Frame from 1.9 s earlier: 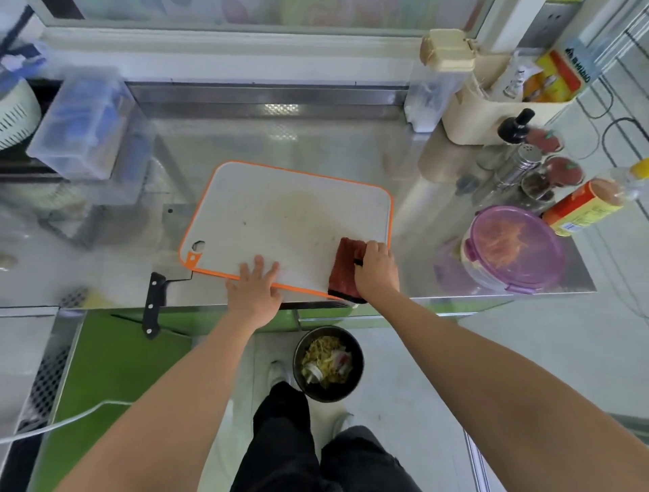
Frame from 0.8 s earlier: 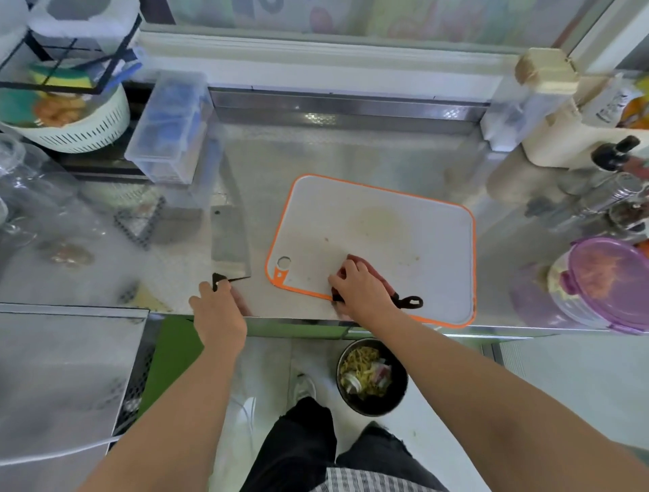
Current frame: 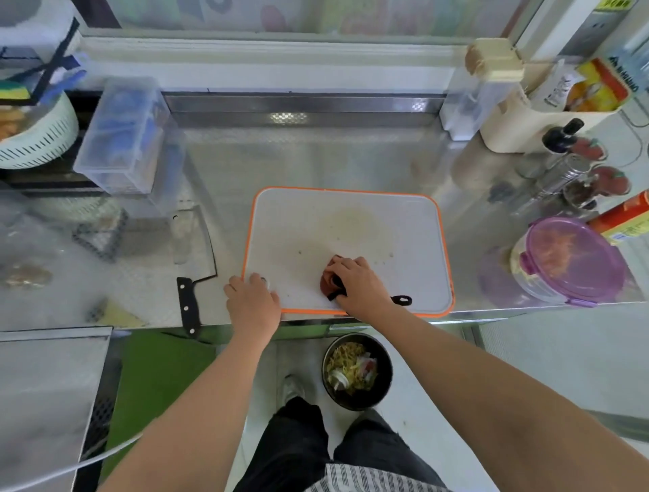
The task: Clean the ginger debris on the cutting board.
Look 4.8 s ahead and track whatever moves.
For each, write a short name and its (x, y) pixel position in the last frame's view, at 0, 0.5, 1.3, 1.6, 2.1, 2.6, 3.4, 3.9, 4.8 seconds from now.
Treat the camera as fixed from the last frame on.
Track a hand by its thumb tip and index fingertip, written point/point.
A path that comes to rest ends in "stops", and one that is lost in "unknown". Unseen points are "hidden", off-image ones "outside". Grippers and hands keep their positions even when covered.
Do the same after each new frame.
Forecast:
white cutting board with orange rim: (348, 250) (353, 270) (344, 269) (346, 270) (346, 270) (352, 267) (354, 264) (353, 266) (349, 267)
red-brown cloth with black trim: (336, 281) (380, 279) (410, 230) (418, 215) (372, 240) (346, 224) (267, 245) (312, 306) (366, 265)
left hand: (269, 288)/(258, 283) (300, 323)/(290, 294) (315, 269)/(296, 268) (315, 273)/(295, 267) (311, 274)/(292, 260) (275, 272)/(274, 260) (246, 285)/(240, 252) (253, 294)/(254, 263) (311, 301)/(307, 276)
right hand: (342, 290)/(329, 264) (382, 284)/(385, 253) (418, 245)/(410, 222) (424, 232)/(419, 210) (383, 261)/(365, 245) (365, 232)/(345, 225) (292, 249)/(274, 260) (330, 295)/(313, 312) (392, 271)/(366, 264)

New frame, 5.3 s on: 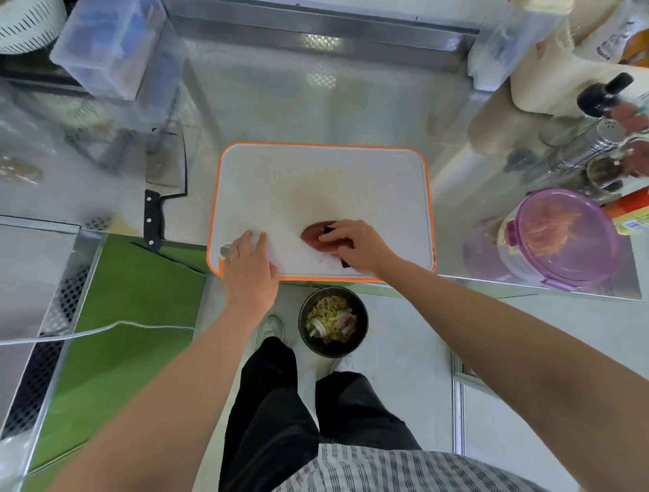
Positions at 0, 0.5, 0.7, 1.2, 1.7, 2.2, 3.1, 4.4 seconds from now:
red-brown cloth with black trim: (323, 237) (313, 255) (312, 229) (337, 246) (345, 273) (365, 282) (391, 221) (334, 275)
left hand: (266, 262)/(261, 235) (289, 279)/(263, 235) (291, 276)/(262, 233) (297, 278)/(288, 239) (297, 277)/(293, 242) (325, 268)/(330, 237) (315, 244)/(321, 220) (288, 240)/(293, 212)
right hand: (345, 248)/(322, 241) (339, 255)/(318, 260) (343, 237)/(315, 230) (364, 265)/(339, 254) (372, 286)/(348, 271) (392, 287)/(367, 273) (403, 251)/(388, 228) (360, 272)/(334, 267)

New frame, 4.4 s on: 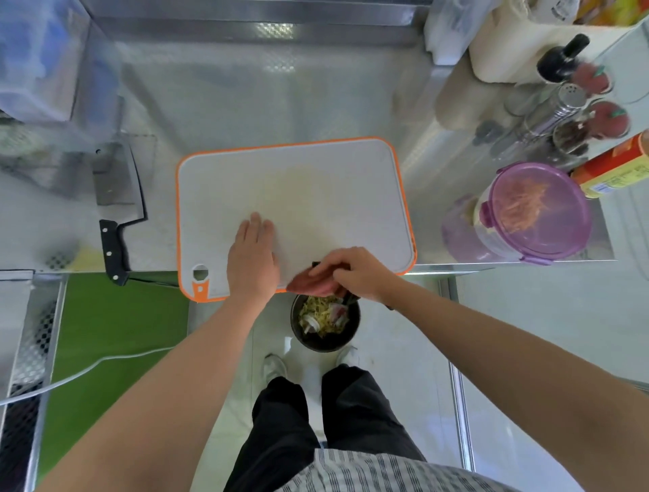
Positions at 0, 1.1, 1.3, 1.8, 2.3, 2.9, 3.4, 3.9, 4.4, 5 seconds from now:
red-brown cloth with black trim: (315, 282) (278, 223) (277, 238) (240, 235) (246, 290) (327, 225) (322, 195) (302, 200) (311, 258) (363, 318)
left hand: (263, 252)/(264, 220) (213, 263)/(210, 241) (207, 267)/(211, 243) (201, 282)/(198, 255) (200, 280)/(194, 246) (284, 237)/(280, 206) (278, 231)/(278, 213) (249, 257)/(243, 230) (252, 279)/(248, 251) (263, 296)/(269, 310)
right hand: (341, 275)/(314, 274) (305, 233)/(280, 213) (305, 237)/(276, 226) (262, 248)/(236, 243) (269, 279)/(244, 284) (351, 231)/(322, 216) (344, 201)/(325, 185) (326, 214)/(304, 199) (334, 268)/(309, 256) (345, 281)/(343, 308)

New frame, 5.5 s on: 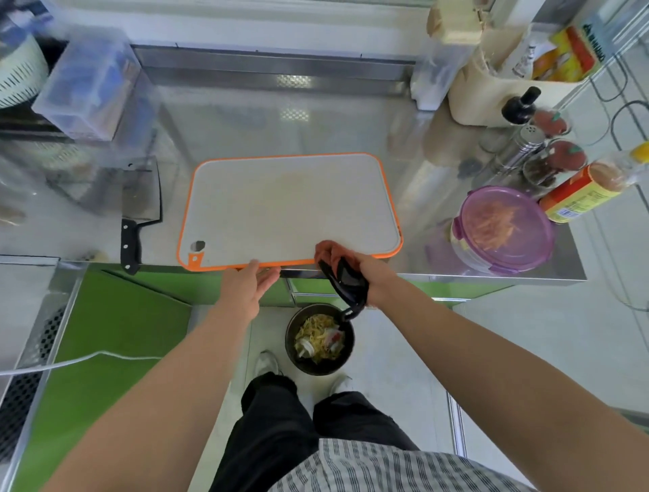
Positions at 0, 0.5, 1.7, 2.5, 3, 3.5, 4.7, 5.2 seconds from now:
white cutting board with orange rim: (289, 209) (300, 155) (304, 140) stops
red-brown cloth with black trim: (342, 273) (343, 213) (361, 247) (340, 279) (330, 303) (301, 262) (192, 206) (255, 242)
cleaver with black handle: (139, 211) (139, 211) (139, 211) (139, 211) (139, 211) (139, 211) (112, 198) (108, 198)
left hand: (258, 261)/(263, 262) (266, 188)/(270, 190) (277, 284)/(277, 258) (272, 304)/(267, 262) (271, 304)/(267, 262) (250, 299)/(250, 264) (110, 244)/(109, 224) (187, 246)/(194, 226)
right hand: (343, 254)/(326, 257) (348, 192)/(329, 189) (376, 262)/(367, 237) (352, 298)/(349, 269) (344, 306)/(342, 295) (321, 267)/(308, 247) (203, 216)/(199, 189) (271, 234)/(255, 230)

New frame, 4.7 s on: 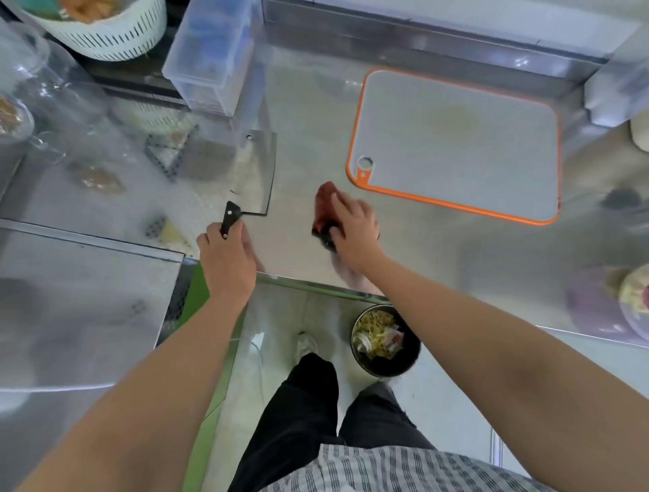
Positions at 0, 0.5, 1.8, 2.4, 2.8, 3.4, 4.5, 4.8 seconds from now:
red-brown cloth with black trim: (326, 214) (400, 271) outside (614, 273) outside outside (627, 280) (585, 291)
round clear container with purple lid: (637, 301) (637, 301) outside (625, 204) (639, 173) stops
left hand: (238, 248)/(236, 222) (322, 263)/(330, 240) outside (630, 238)/(631, 215) (616, 224)/(611, 218) (575, 270)/(577, 241) (546, 277)/(552, 245) (499, 298)/(497, 267)
right hand: (337, 228)/(335, 194) (423, 266)/(403, 257) outside outside/(633, 252) outside outside outside/(632, 271) (608, 301)/(588, 275)

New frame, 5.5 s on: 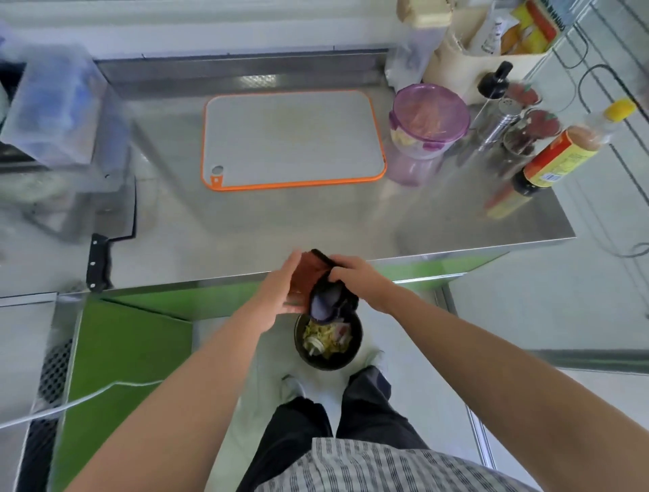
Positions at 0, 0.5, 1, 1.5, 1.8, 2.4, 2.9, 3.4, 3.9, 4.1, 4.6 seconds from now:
red-brown cloth with black trim: (321, 287) (275, 292) (320, 302) (298, 308) (356, 319) (231, 349) (252, 321) outside hidden hidden hidden
left hand: (302, 253)/(314, 273) (242, 275)/(260, 272) (296, 300)/(292, 289) (235, 310)/(231, 319) (319, 303)/(302, 288) (201, 288)/(210, 287) (165, 265)/(160, 267) outside unknown
right hand: (334, 277)/(322, 276) (300, 292)/(303, 287) (297, 276)/(300, 274) (338, 266)/(330, 256) (311, 271)/(290, 274) (226, 288)/(226, 286) (164, 259)/(158, 264) outside unknown

